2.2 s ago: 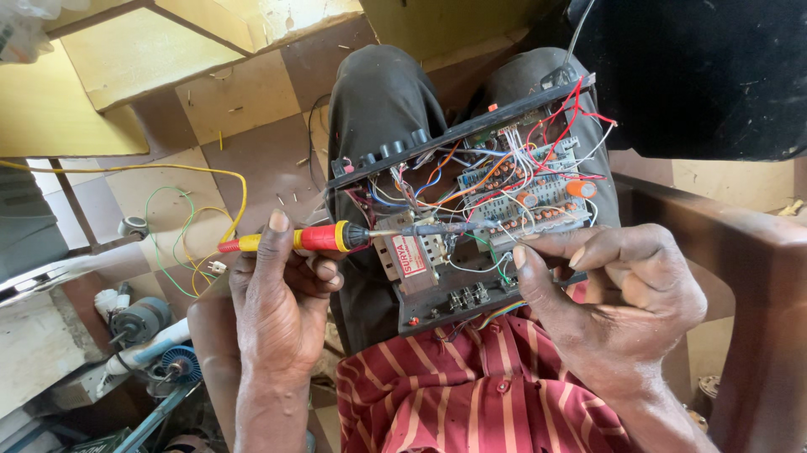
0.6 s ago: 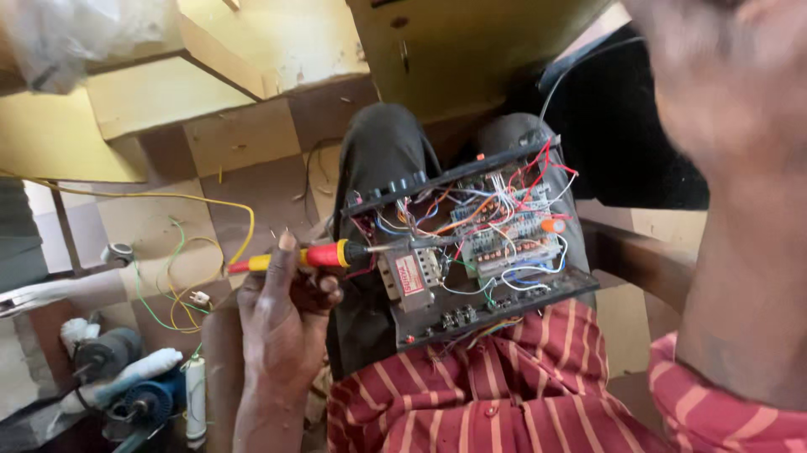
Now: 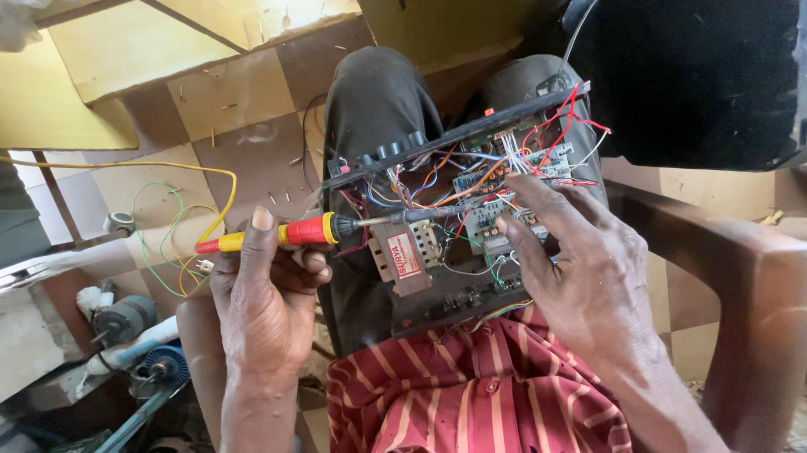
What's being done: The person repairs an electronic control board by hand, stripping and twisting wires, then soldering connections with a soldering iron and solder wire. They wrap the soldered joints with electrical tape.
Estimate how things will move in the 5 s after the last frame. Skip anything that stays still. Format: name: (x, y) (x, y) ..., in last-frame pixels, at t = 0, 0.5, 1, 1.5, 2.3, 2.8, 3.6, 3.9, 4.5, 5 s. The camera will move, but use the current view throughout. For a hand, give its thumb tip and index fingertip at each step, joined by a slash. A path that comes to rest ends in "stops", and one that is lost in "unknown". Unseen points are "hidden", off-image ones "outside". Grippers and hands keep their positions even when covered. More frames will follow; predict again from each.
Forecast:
red and yellow soldering iron: (318, 230) (328, 228) (339, 225) (345, 220) (350, 220) (349, 220) (340, 228) (349, 237) stops
thin white wire: (507, 201) (506, 196) (506, 189) stops
left hand: (256, 222)/(277, 231) (269, 220)/(288, 229) (285, 219)/(303, 231) (294, 214)/(318, 223) (299, 213)/(325, 222) (301, 212)/(328, 220) (294, 242)/(301, 231) (314, 255)/(312, 231) (322, 252)/(318, 229) (323, 252)/(319, 232)
right hand: (510, 220)/(518, 175) (514, 205)/(518, 184) (511, 200)/(523, 187) (512, 201)/(521, 186) (512, 199)/(519, 187) stops

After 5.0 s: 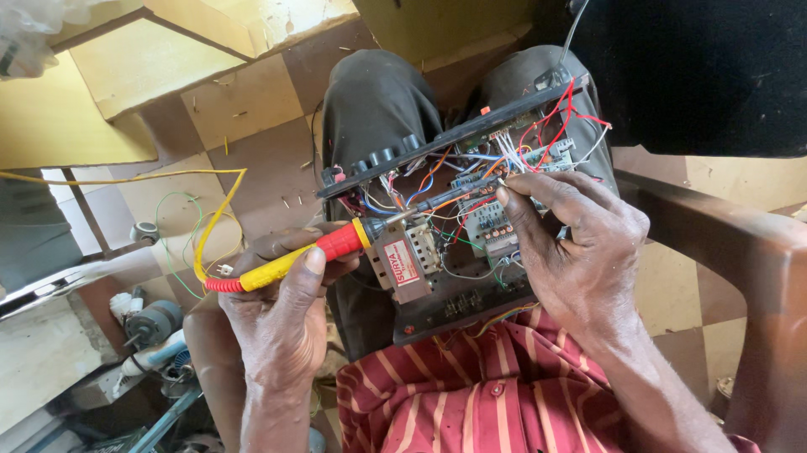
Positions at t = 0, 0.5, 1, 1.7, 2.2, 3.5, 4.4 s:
red and yellow soldering iron: (345, 239) (343, 240) (342, 240) (345, 239) (339, 235) (327, 224) (311, 228)
left hand: (314, 258)/(310, 237) (312, 259)/(309, 236) (311, 257)/(308, 235) (314, 258)/(312, 235) (298, 250)/(303, 234) (291, 230)/(314, 225) (268, 239)/(292, 229)

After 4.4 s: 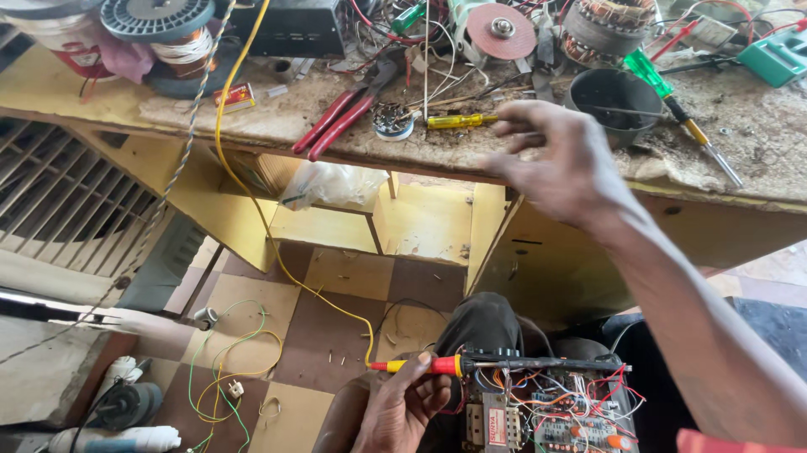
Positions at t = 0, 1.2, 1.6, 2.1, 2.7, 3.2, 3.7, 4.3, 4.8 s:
red and yellow soldering iron: (449, 365) (458, 352) (458, 354) (455, 354) (454, 354) (465, 365) (481, 375) (486, 376) (503, 381)
small round tin of soldering flux: (393, 121) hidden outside (574, 414) (572, 386) (564, 383) stops
thin white wire: hidden hidden hidden hidden hidden (608, 386) (591, 396) stops
left hand: (419, 358)/(431, 359) (429, 344)/(438, 345) (429, 348)/(437, 347) (428, 348)/(434, 346) (427, 347)/(433, 345) (438, 358)/(446, 355) (459, 369)/(461, 359) (468, 371)/(466, 360) (486, 382)/(485, 370)

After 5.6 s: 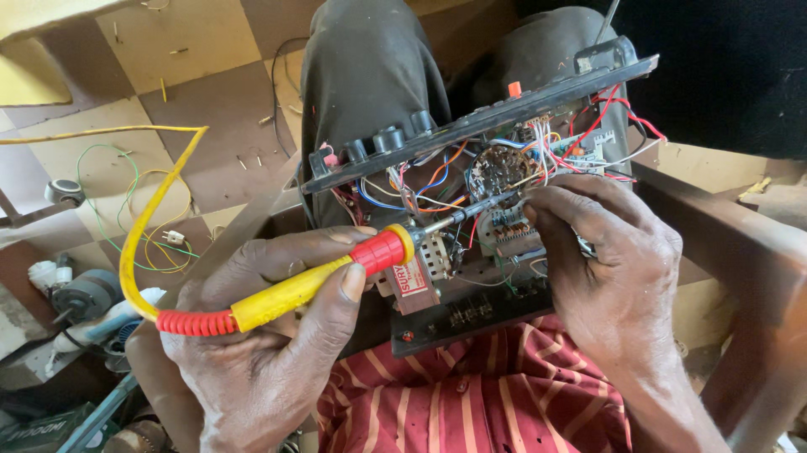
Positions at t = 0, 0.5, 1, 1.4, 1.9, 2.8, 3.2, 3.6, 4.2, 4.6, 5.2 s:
red and yellow soldering iron: (381, 250) (389, 253) (392, 251) (397, 256) (401, 259) (333, 246) (319, 239) (302, 236) (307, 219) (319, 201) (370, 218)
thin white wire: (532, 187) (532, 187) (532, 186) (532, 185) (532, 183) (537, 184) (541, 185) (556, 178) (558, 140) (569, 123) (554, 126)
left hand: (349, 273)/(339, 246) (364, 274)/(356, 246) (367, 274)/(357, 247) (373, 280)/(364, 251) (381, 280)/(365, 251) (286, 270)/(277, 247) (262, 261)/(261, 242) (242, 262)/(248, 235) (239, 244)/(247, 218) (255, 221)/(259, 196) (331, 249)/(310, 223)
right hand: (541, 210)/(537, 191) (539, 210)/(537, 193) (541, 210)/(536, 195) (541, 210)/(536, 191) (545, 212)/(534, 193) (541, 206)/(543, 186) (545, 208)/(548, 187) (568, 201)/(563, 179) (568, 159)/(578, 132) (567, 137)/(594, 114) (556, 136)/(569, 135)

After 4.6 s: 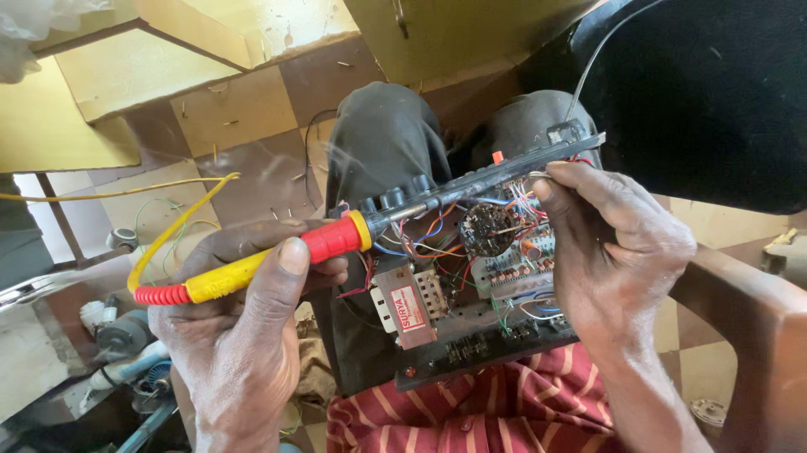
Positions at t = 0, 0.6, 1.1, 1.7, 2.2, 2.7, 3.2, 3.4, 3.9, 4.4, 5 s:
red and yellow soldering iron: (335, 238) (376, 251) (407, 257) (405, 254) (410, 257) (409, 258) (398, 264) (396, 258) (403, 254) (409, 260) (362, 251)
left hand: (287, 253)/(291, 234) (344, 276)/(329, 254) (378, 287)/(367, 263) (376, 288)/(369, 263) (378, 280)/(369, 265) (377, 284)/(369, 263) (366, 295)/(354, 275) (363, 291)/(356, 267) (369, 281)/(358, 264) (379, 284)/(372, 265) (321, 273)/(315, 261)
right hand: (538, 185)/(556, 168) (534, 183)/(545, 182) (537, 180)/(551, 186) (536, 181)/(551, 183) (538, 181)/(551, 180) (538, 180)/(551, 180) (538, 182)/(555, 180) (539, 183)/(553, 183) (538, 181)/(552, 182) (536, 182)/(549, 179) (536, 188)/(554, 185)

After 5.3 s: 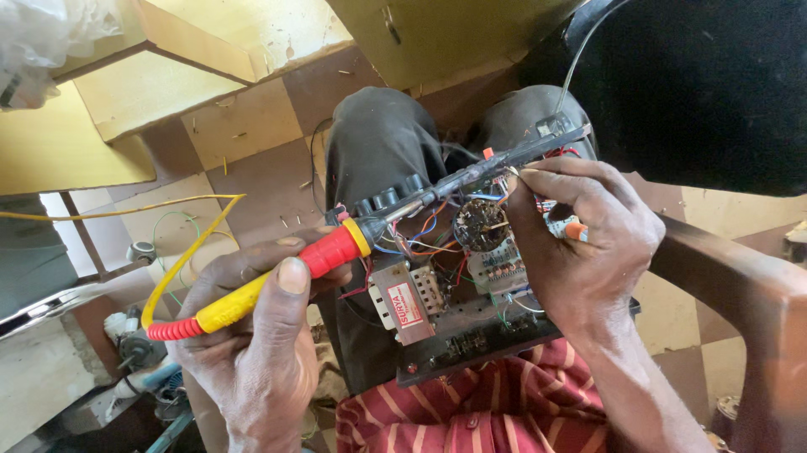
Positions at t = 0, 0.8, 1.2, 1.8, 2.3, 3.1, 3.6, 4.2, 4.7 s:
red and yellow soldering iron: (334, 249) (351, 250) (365, 247) (379, 252) (410, 258) (411, 256) (340, 248) (318, 253) (273, 282)
thin white wire: (514, 172) (509, 175) (505, 175) (504, 172) (506, 171) (508, 170) (508, 171) (529, 202) (604, 210)
left hand: (287, 275)/(288, 259) (313, 266)/(306, 252) (330, 266)/(325, 252) (349, 271)/(341, 259) (394, 286)/(373, 258) (393, 284)/(371, 260) (297, 273)/(286, 258) (265, 275)/(275, 265) (214, 307)/(217, 295)
right hand: (517, 188)/(532, 184) (509, 199)/(514, 190) (509, 203)/(512, 188) (510, 201)/(512, 186) (510, 201)/(511, 185) (512, 197)/(514, 181) (512, 196)/(515, 186) (529, 220)/(568, 178) (593, 221)/(619, 187)

